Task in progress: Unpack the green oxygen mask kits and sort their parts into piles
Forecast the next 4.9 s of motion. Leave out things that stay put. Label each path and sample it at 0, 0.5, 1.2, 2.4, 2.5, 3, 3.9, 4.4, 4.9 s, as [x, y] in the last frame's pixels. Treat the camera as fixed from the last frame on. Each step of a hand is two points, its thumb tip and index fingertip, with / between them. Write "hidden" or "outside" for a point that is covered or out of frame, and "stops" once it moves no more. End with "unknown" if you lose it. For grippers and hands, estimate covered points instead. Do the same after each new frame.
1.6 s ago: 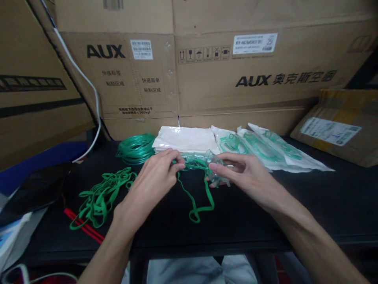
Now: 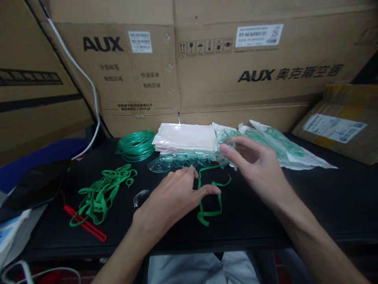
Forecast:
clear green oxygen mask: [226, 149] [224, 151] [220, 154] [210, 159] [210, 160] [215, 155] [212, 155] [212, 157] [211, 160]
green elastic strap: [208, 201] [203, 206] [109, 182] hidden hidden hidden hidden hidden hidden
silver metal nose clip: hidden hidden hidden [202, 160] [203, 162] [210, 153] [208, 152] stops
left hand: [220, 191]/[199, 181] [207, 191]/[206, 190] [130, 149]/[127, 152] [203, 159]/[211, 155] [205, 160]/[211, 157] [204, 154]/[200, 155] [207, 161]/[207, 164] stops
right hand: [220, 147]/[219, 148] [217, 150]/[217, 148] [211, 155]/[210, 147] [207, 160]/[201, 147] [207, 161]/[199, 149] [214, 153]/[206, 144] [212, 158]/[205, 146] [212, 160]/[201, 150] [212, 160]/[200, 150]

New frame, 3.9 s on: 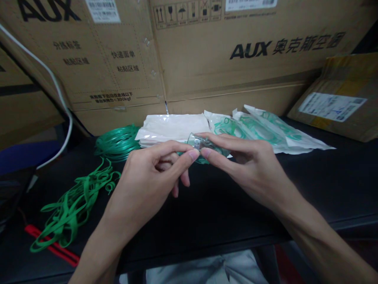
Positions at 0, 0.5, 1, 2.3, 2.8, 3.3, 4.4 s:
clear green oxygen mask: [202, 148] [202, 151] [201, 154] [208, 160] [206, 154] [200, 155] [199, 163]
silver metal nose clip: [198, 144] [197, 145] [196, 145] [199, 153] [191, 152] [181, 144] [123, 205]
left hand: [197, 156]/[198, 159] [198, 155]/[198, 159] [198, 154]/[198, 160] [203, 158]/[207, 147] [198, 161]/[195, 141] [183, 152]/[184, 135] [118, 201]/[115, 207]
right hand: [203, 152]/[192, 136] [203, 154]/[188, 143] [203, 154]/[187, 142] [205, 145]/[188, 148] [200, 153]/[190, 143] [194, 158]/[190, 149] [191, 165]/[187, 155]

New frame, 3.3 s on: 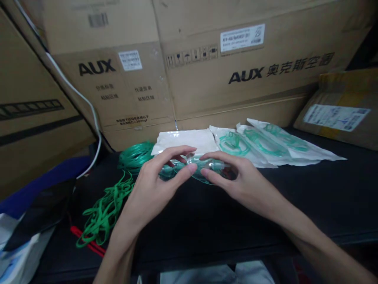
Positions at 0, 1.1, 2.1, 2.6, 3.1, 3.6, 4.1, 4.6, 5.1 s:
clear green oxygen mask: [206, 169] [206, 176] [204, 178] [204, 179] [211, 170] [216, 145] [202, 165] stops
silver metal nose clip: [191, 162] [144, 210] [142, 211] [140, 211] [142, 210] [144, 209] stops
left hand: [192, 167]/[192, 154] [140, 207]/[138, 213] [144, 205]/[143, 204] [150, 206]/[153, 197] [150, 201]/[152, 196] [203, 161]/[202, 157] [195, 166]/[194, 160] [194, 166]/[194, 161] [195, 163]/[195, 158]
right hand: [201, 171]/[198, 163] [199, 177]/[196, 168] [198, 180]/[194, 169] [197, 181]/[193, 169] [204, 170]/[198, 160] [211, 146]/[208, 139] [209, 165]/[200, 158] [209, 168]/[197, 161] [224, 156]/[222, 144]

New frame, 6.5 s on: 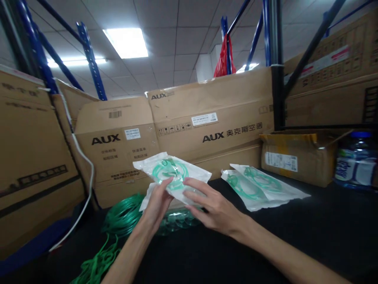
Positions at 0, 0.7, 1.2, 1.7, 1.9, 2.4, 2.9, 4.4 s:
white and clear packaging pouch: [173, 174] [168, 183] [170, 180] [171, 176] [173, 177] [157, 175] [164, 188] [185, 190]
coiled green oxygen tubing: [171, 174] [169, 182] [172, 181] [177, 181] [180, 183] [187, 184] [207, 176] [216, 169]
clear oxygen mask with green strap: [169, 170] [167, 177] [172, 175] [179, 175] [182, 175] [182, 176] [211, 166] [213, 156]
left hand: [174, 175]/[178, 173] [178, 192]/[179, 184] [185, 198]/[184, 185] [176, 187]/[180, 195] [167, 184]/[174, 187] [151, 187]/[156, 186] [167, 187]/[172, 192] [189, 188]/[186, 184]
right hand: [193, 201]/[184, 196] [190, 192]/[190, 191] [190, 194]/[188, 184] [191, 185]/[192, 187] [193, 184]/[196, 188] [199, 178]/[202, 183] [218, 164]/[220, 170] [218, 157]/[219, 167]

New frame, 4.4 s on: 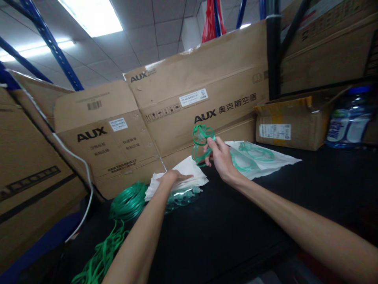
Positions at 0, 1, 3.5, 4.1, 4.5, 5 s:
white and clear packaging pouch: [182, 173] [172, 177] stops
coiled green oxygen tubing: [203, 148] [199, 238] [199, 230] [201, 248] [199, 252] [201, 247]
clear oxygen mask with green strap: [202, 136] [181, 231] [182, 242] [181, 261] [177, 258] [157, 246]
left hand: [186, 171]/[183, 168] [179, 214]/[183, 210] [182, 249]/[190, 233] [176, 262]/[189, 249] [177, 258]/[185, 241] [166, 240]/[162, 220]
right hand: [206, 136]/[209, 146] [206, 219]/[213, 226] [206, 240]/[201, 246] [201, 243]/[201, 253] [197, 248]/[202, 257] [195, 237]/[193, 237]

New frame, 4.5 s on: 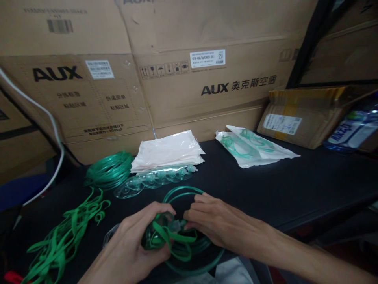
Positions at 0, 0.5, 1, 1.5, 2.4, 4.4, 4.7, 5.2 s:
coiled green oxygen tubing: [190, 231] [192, 225] [194, 222] [221, 214] [206, 176] [108, 166] [105, 167] [105, 167]
clear oxygen mask with green strap: [164, 234] [142, 222] [147, 214] [167, 209] [184, 219] [184, 219] [184, 219] [182, 214]
left hand: [164, 235]/[175, 219] [153, 216]/[151, 195] [155, 208]/[152, 188] [173, 211]/[176, 186] [190, 151]/[201, 146] [85, 156]/[81, 161] [107, 161]/[107, 159] [169, 203]/[173, 203]
right hand: [188, 226]/[192, 235] [187, 215]/[183, 215] [218, 261]/[201, 235] [242, 189]/[232, 190] [211, 147]/[201, 160] [116, 143]/[120, 141] [150, 162]/[151, 168] [171, 205]/[182, 211]

